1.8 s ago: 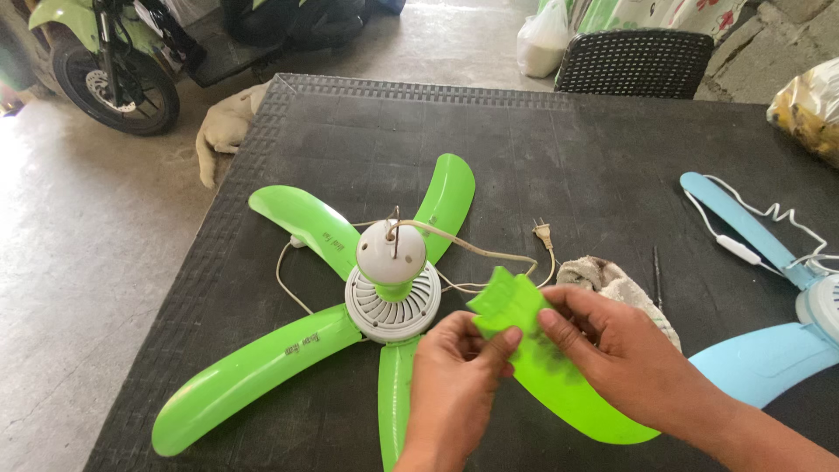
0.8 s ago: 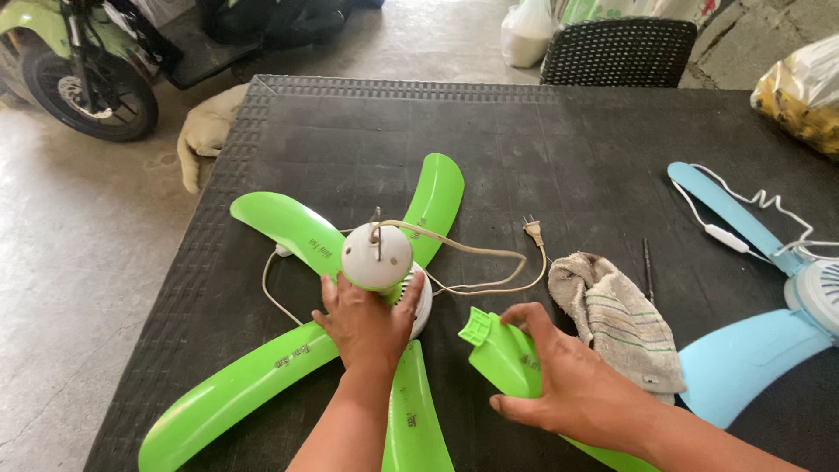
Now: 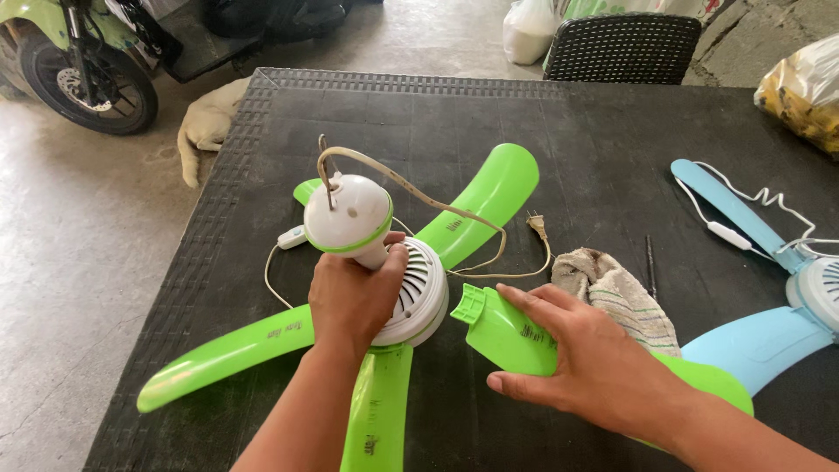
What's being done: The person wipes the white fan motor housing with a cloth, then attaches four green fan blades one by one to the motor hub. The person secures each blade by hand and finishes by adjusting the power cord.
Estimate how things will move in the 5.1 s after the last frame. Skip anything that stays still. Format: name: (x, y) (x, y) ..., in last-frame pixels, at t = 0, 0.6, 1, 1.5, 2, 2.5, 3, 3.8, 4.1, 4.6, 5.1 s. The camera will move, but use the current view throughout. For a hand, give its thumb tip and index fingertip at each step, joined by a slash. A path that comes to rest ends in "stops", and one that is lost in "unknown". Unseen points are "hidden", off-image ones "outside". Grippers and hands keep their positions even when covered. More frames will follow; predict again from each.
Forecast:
green and white ceiling fan: (387, 278) (400, 284) (403, 285) (411, 290) (418, 292) (426, 306) (430, 302) (441, 303) (443, 302) (447, 306) (445, 312)
green fan blade: (603, 364) (605, 370) (608, 372) (613, 374) (623, 376) (599, 408) (604, 410) (610, 411) (610, 414) stops
beige power cord with switch and plug: (478, 223) (484, 224) (487, 223) (488, 227) (493, 231) (499, 244) (507, 243) (515, 248) (518, 248) (524, 251) (514, 256)
left hand: (397, 250)/(399, 238) (413, 257)/(418, 248) (416, 257)/(421, 248) (425, 261)/(426, 254) (431, 264)/(424, 263) (443, 281)/(430, 269) (448, 276)/(437, 270) (458, 280)/(450, 278) (460, 280)/(450, 279) stops
right hand: (493, 385)/(502, 287) (496, 396)/(499, 296) (497, 399)/(500, 299) (503, 402)/(505, 303) (505, 403)/(505, 300) (492, 339)/(511, 364) (497, 332)/(506, 351) (502, 333)/(512, 348) stops

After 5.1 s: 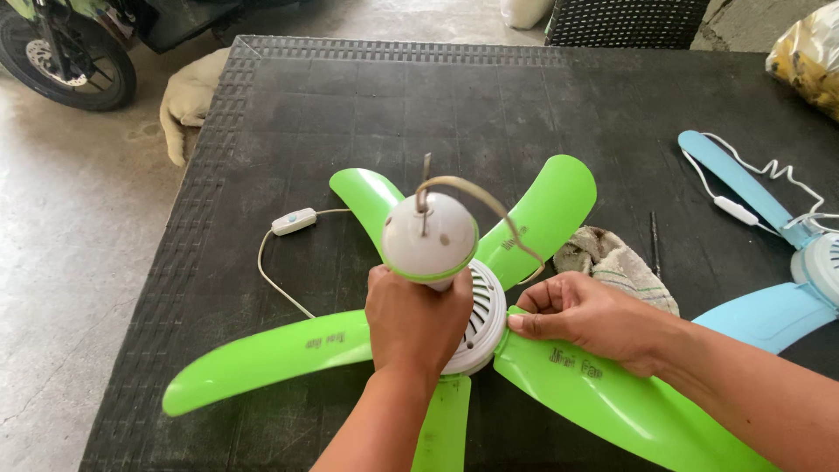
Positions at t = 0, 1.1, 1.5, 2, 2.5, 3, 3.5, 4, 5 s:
green and white ceiling fan: (446, 299) (421, 299) (390, 304) (377, 286) (383, 279) (387, 256) (369, 271) (367, 290) (362, 332)
green fan blade: (619, 404) (567, 366) (532, 361) (509, 320) (524, 308) (526, 281) (521, 260) (533, 330) (476, 246)
beige power cord with switch and plug: (518, 241) (519, 245) (483, 259) (497, 248) (567, 176) (606, 204) (618, 204) (590, 183) (572, 290)
left hand: (459, 271)/(451, 270) (436, 280)/(411, 259) (408, 286)/(376, 251) (392, 277)/(355, 238) (402, 271)/(366, 236) (409, 237)/(379, 222) (391, 261)/(353, 234) (393, 284)/(378, 248) (389, 350)/(381, 291)
right hand: (507, 324)/(514, 335) (518, 310)/(527, 306) (455, 298)/(456, 254) (492, 249)/(487, 253) (611, 164)/(584, 173) (653, 210)/(676, 172) (649, 200)/(692, 144) (631, 170)/(645, 119) (572, 204)/(563, 219)

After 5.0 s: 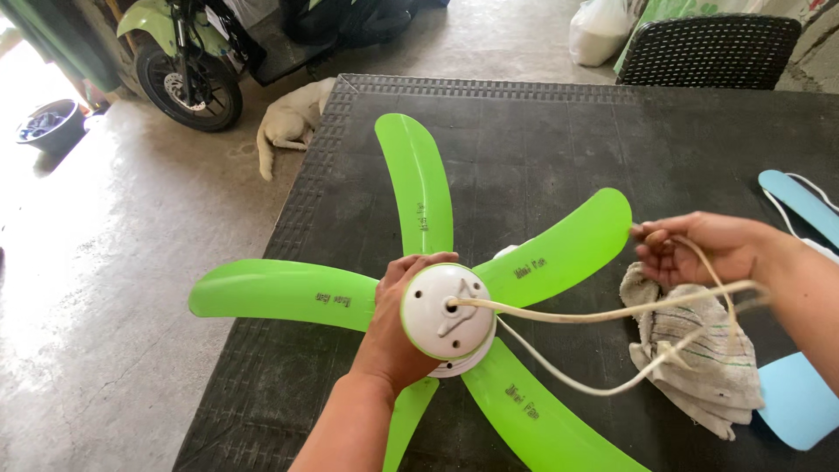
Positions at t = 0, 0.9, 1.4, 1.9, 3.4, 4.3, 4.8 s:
green and white ceiling fan: (446, 323) (422, 268) (435, 265) (436, 279) (398, 291) (423, 288) (422, 290)
green fan blade: (557, 252) (618, 335) (610, 361) (574, 347) (506, 351) (526, 355) (523, 352)
beige power cord with switch and plug: (642, 308) (606, 250) (603, 250) (566, 298) (498, 342) (575, 390) (571, 222)
left hand: (468, 341)/(466, 287) (447, 233)/(436, 239) (468, 231)/(446, 230) (467, 255)/(436, 235) (421, 245)/(416, 201) (459, 290)/(450, 214) (464, 302)/(447, 206)
right hand: (645, 222)/(635, 237) (690, 292)/(655, 289) (523, 292)/(520, 311) (645, 245)/(640, 259) (432, 388)/(434, 332) (561, 416)/(583, 437) (543, 234)/(555, 241)

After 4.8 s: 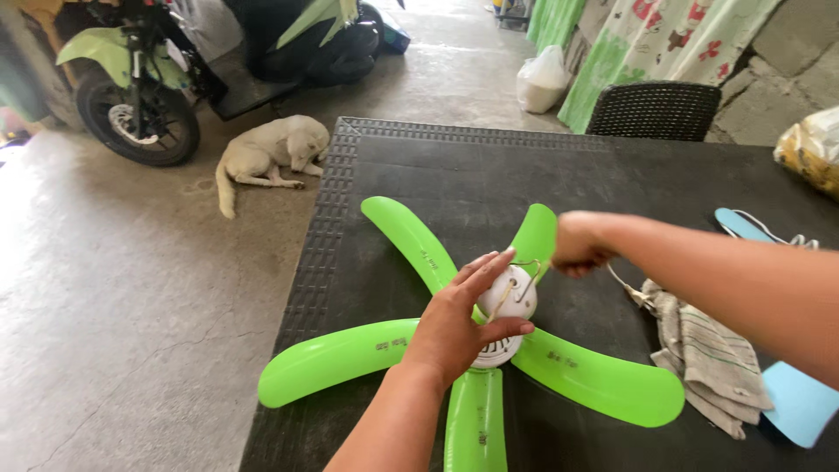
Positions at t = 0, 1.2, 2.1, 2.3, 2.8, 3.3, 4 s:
green fan blade: (599, 378) (630, 383) (613, 379) (621, 375) (608, 363) stops
beige power cord with switch and plug: (577, 256) (562, 271) (656, 365) (665, 356) (651, 335) (653, 331) (621, 252)
left hand: (534, 334)/(508, 247) (523, 310)/(483, 263) (534, 324)/(494, 250) (512, 355)/(503, 248) (563, 333)/(491, 254) (583, 325)/(484, 253) (513, 323)/(491, 259)
right hand: (554, 267)/(566, 273) (522, 343)/(527, 295) (549, 422)/(533, 396) (554, 404)/(559, 404) (565, 394)/(586, 417) (575, 379)/(617, 411) (538, 206)/(566, 208)

